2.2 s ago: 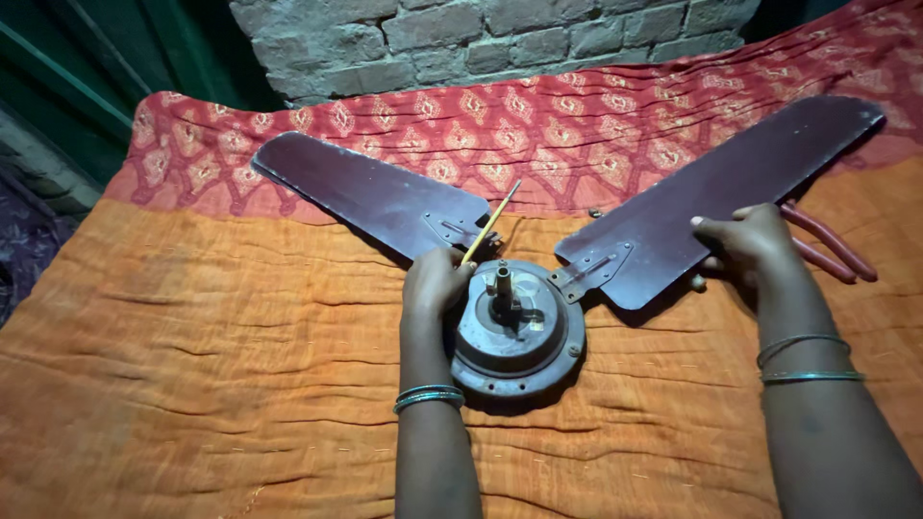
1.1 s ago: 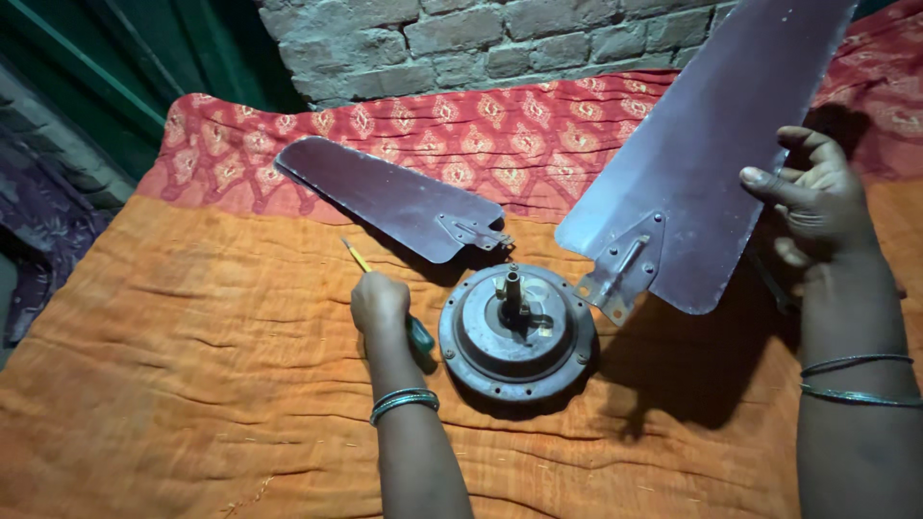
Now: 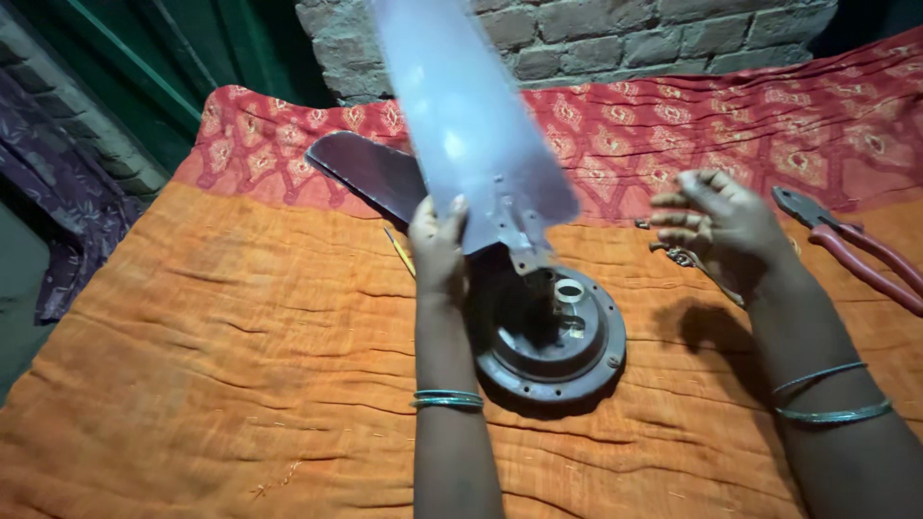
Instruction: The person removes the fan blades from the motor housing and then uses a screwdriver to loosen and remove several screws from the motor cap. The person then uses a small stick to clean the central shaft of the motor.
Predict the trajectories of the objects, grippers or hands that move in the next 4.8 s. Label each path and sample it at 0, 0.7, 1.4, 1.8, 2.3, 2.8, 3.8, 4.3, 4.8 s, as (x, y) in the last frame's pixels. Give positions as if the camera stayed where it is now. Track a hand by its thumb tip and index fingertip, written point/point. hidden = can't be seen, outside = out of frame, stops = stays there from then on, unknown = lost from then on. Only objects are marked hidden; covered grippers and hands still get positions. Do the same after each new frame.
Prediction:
maroon fan blade: (469, 123) (417, 189) (426, 185) stops
green-handled screwdriver with yellow shaft: (410, 268) (410, 268) (416, 290) (418, 297) (418, 297) (418, 297) (412, 289) (456, 210) (700, 192)
round grey fan motor housing: (548, 334) (548, 334) (548, 334) (538, 335) (540, 338) (621, 330) stops
left hand: (460, 199)/(462, 186) (459, 240)/(452, 219) (414, 268)/(397, 272) (505, 274)/(480, 308) (529, 280)/(488, 295) (597, 281)/(561, 300) (409, 276)/(407, 285) (447, 189)/(449, 182) (630, 166)/(640, 180)
right hand: (688, 175)/(678, 184) (627, 242)/(624, 244) (603, 263)/(600, 262) (580, 275)/(593, 312) (573, 286)/(586, 307) (641, 275)/(639, 284) (705, 243)/(717, 234) (801, 196)/(799, 183) (694, 246)/(660, 187)

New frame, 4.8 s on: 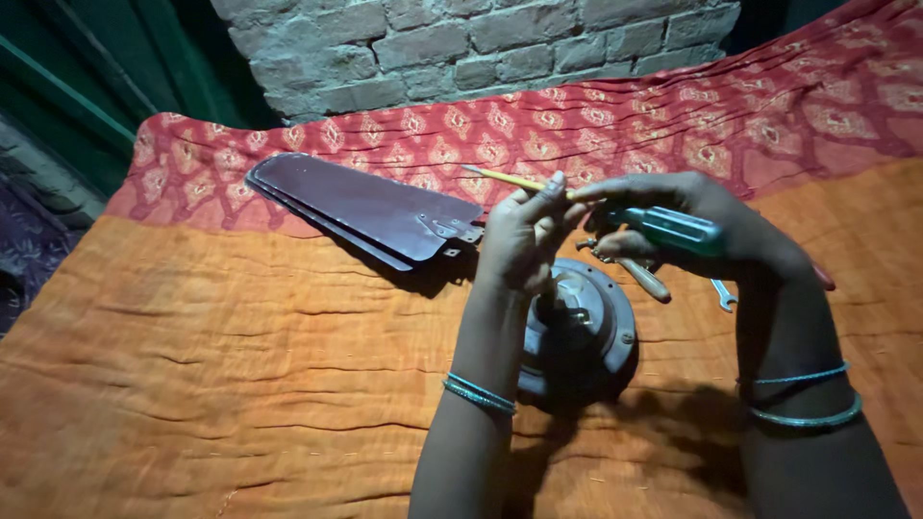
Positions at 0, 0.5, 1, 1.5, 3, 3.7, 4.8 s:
green-handled screwdriver with yellow shaft: (591, 199) (753, 152) (759, 165) (758, 164) (614, 225) (719, 171) (744, 184)
round grey fan motor housing: (570, 326) (570, 326) (563, 321) (567, 321) (551, 295) (554, 300) (549, 306)
left hand: (552, 176)/(563, 188) (552, 288)/(543, 252) (580, 292)/(569, 282) (586, 276)/(552, 287) (520, 273)/(481, 277) (544, 287)/(508, 249) (559, 281)/(506, 254)
right hand: (606, 247)/(573, 195) (765, 122)/(749, 147) (764, 107)/(760, 158) (743, 117)/(746, 156) (600, 228)/(601, 250) (773, 121)/(734, 178) (782, 122)/(785, 124)

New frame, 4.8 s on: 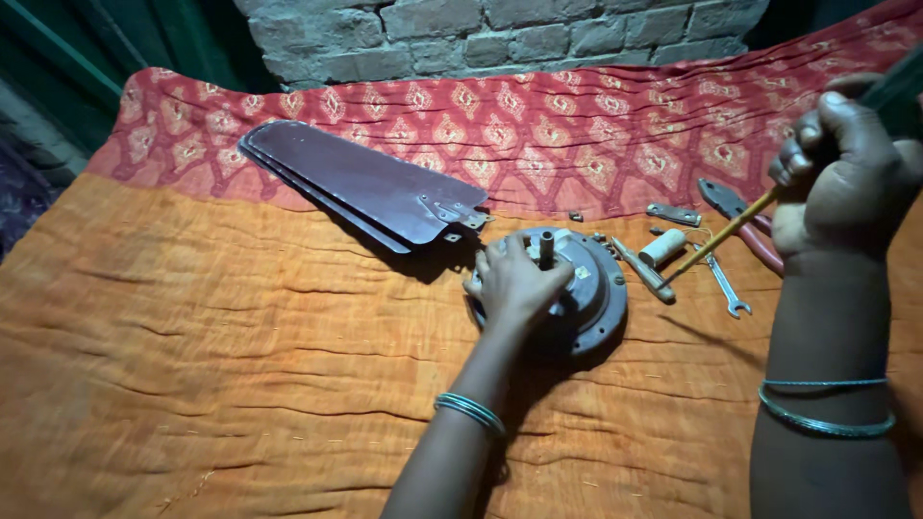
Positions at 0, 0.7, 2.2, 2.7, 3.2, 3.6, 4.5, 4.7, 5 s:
green-handled screwdriver with yellow shaft: (800, 173) (790, 176) (783, 200) (771, 203) (769, 200) (752, 193) (719, 183) (722, 187) (720, 192)
left hand: (569, 268)/(515, 236) (575, 271)/(533, 233) (571, 270)/(533, 235) (573, 270)/(533, 234) (572, 269)/(534, 235) (576, 270)/(535, 233) (581, 277)/(552, 243) (579, 276)/(553, 243) (578, 289)/(553, 235)
right hand: (835, 109)/(837, 113) (915, 109)/(838, 156) (902, 119)/(839, 178) (901, 119)/(824, 188) (890, 118)/(816, 183) (850, 94)/(792, 165) (726, 95)/(736, 135) (729, 115)/(740, 134) (726, 119)/(751, 148)

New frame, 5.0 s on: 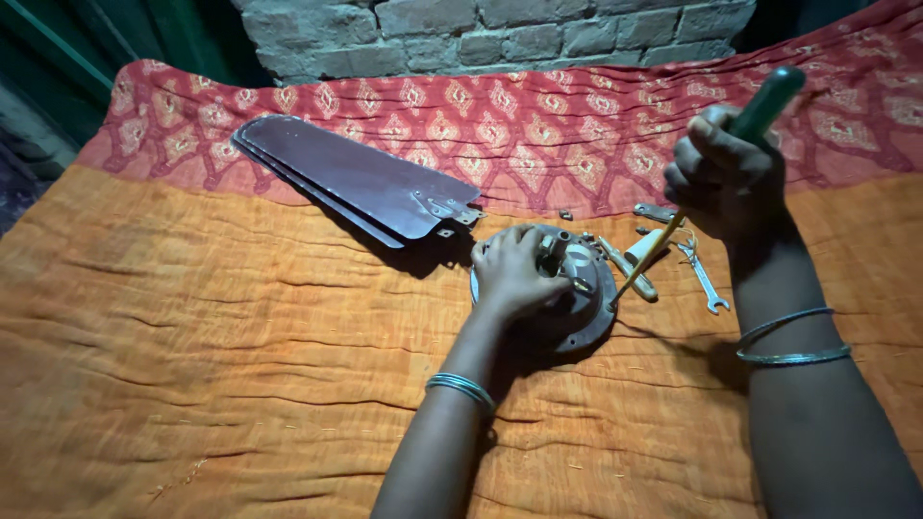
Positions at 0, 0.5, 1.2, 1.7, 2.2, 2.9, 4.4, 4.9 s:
green-handled screwdriver with yellow shaft: (698, 193) (670, 200) (657, 193) (676, 192) (697, 190) (708, 192) (750, 189) (707, 175)
round grey fan motor housing: (548, 290) (573, 298) (573, 298) (573, 298) (573, 298) (573, 298) (543, 297) (547, 298)
left hand: (563, 287)/(539, 234) (772, 107)/(756, 24) (758, 16)/(737, 47) (754, 20)/(734, 33) (586, 171)/(554, 176) (608, 205)/(600, 203) (496, 238)/(478, 261) (490, 240)/(487, 263)
right hand: (704, 124)/(727, 151) (659, 153)/(673, 157) (632, 148)/(647, 135) (628, 136)/(647, 146) (698, 105)/(707, 137) (728, 104)/(732, 143) (908, 65)/(858, 97) (787, 37)/(773, 75)

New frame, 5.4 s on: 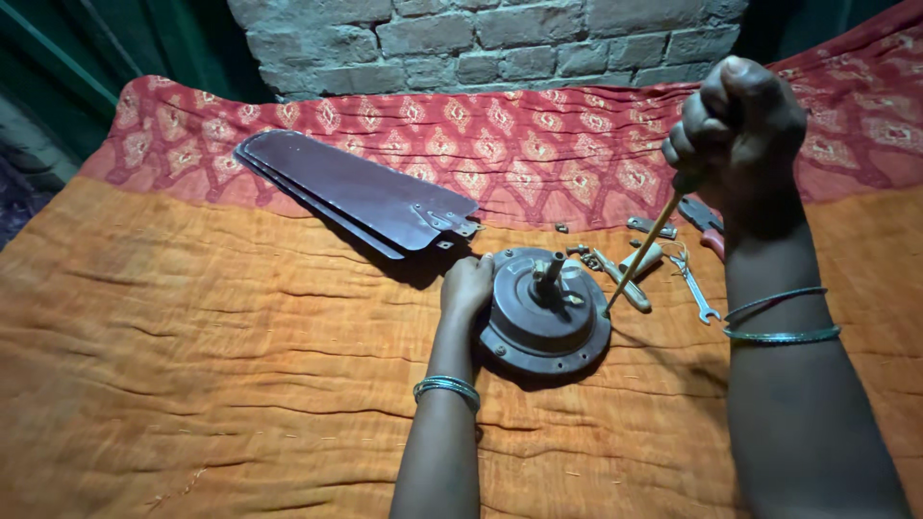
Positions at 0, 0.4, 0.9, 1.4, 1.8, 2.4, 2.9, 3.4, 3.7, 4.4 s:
green-handled screwdriver with yellow shaft: (676, 198) (714, 188) (691, 199) (669, 207) (663, 184) (660, 187) (680, 199) (700, 205) (680, 180) (666, 199)
right hand: (740, 64)/(735, 122) (829, 47)/(787, 76) (780, 53)/(758, 114) (738, 61)/(707, 124) (710, 38)/(674, 79) (711, 42)/(680, 89) (753, 79)/(724, 126) (786, 114)/(751, 139) (762, 62)/(726, 73) (740, 78)/(711, 124)

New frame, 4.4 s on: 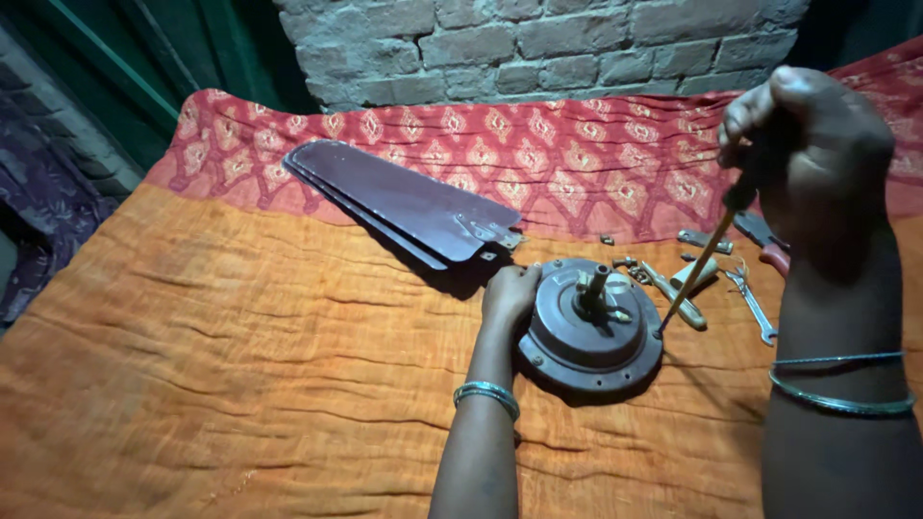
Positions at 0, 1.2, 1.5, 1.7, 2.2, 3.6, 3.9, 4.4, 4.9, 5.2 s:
green-handled screwdriver with yellow shaft: (731, 212) (748, 229) (780, 218) (765, 219) (761, 220) (769, 235) (766, 231) (761, 219) (766, 209) (756, 213)
right hand: (822, 83)/(785, 133) (886, 107)/(807, 160) outside/(869, 124) (863, 111)/(841, 131) (868, 111)/(827, 118) outside/(873, 151) (922, 131)/(855, 165) (871, 113)/(852, 130) (888, 106)/(838, 114) (871, 111)/(795, 124)

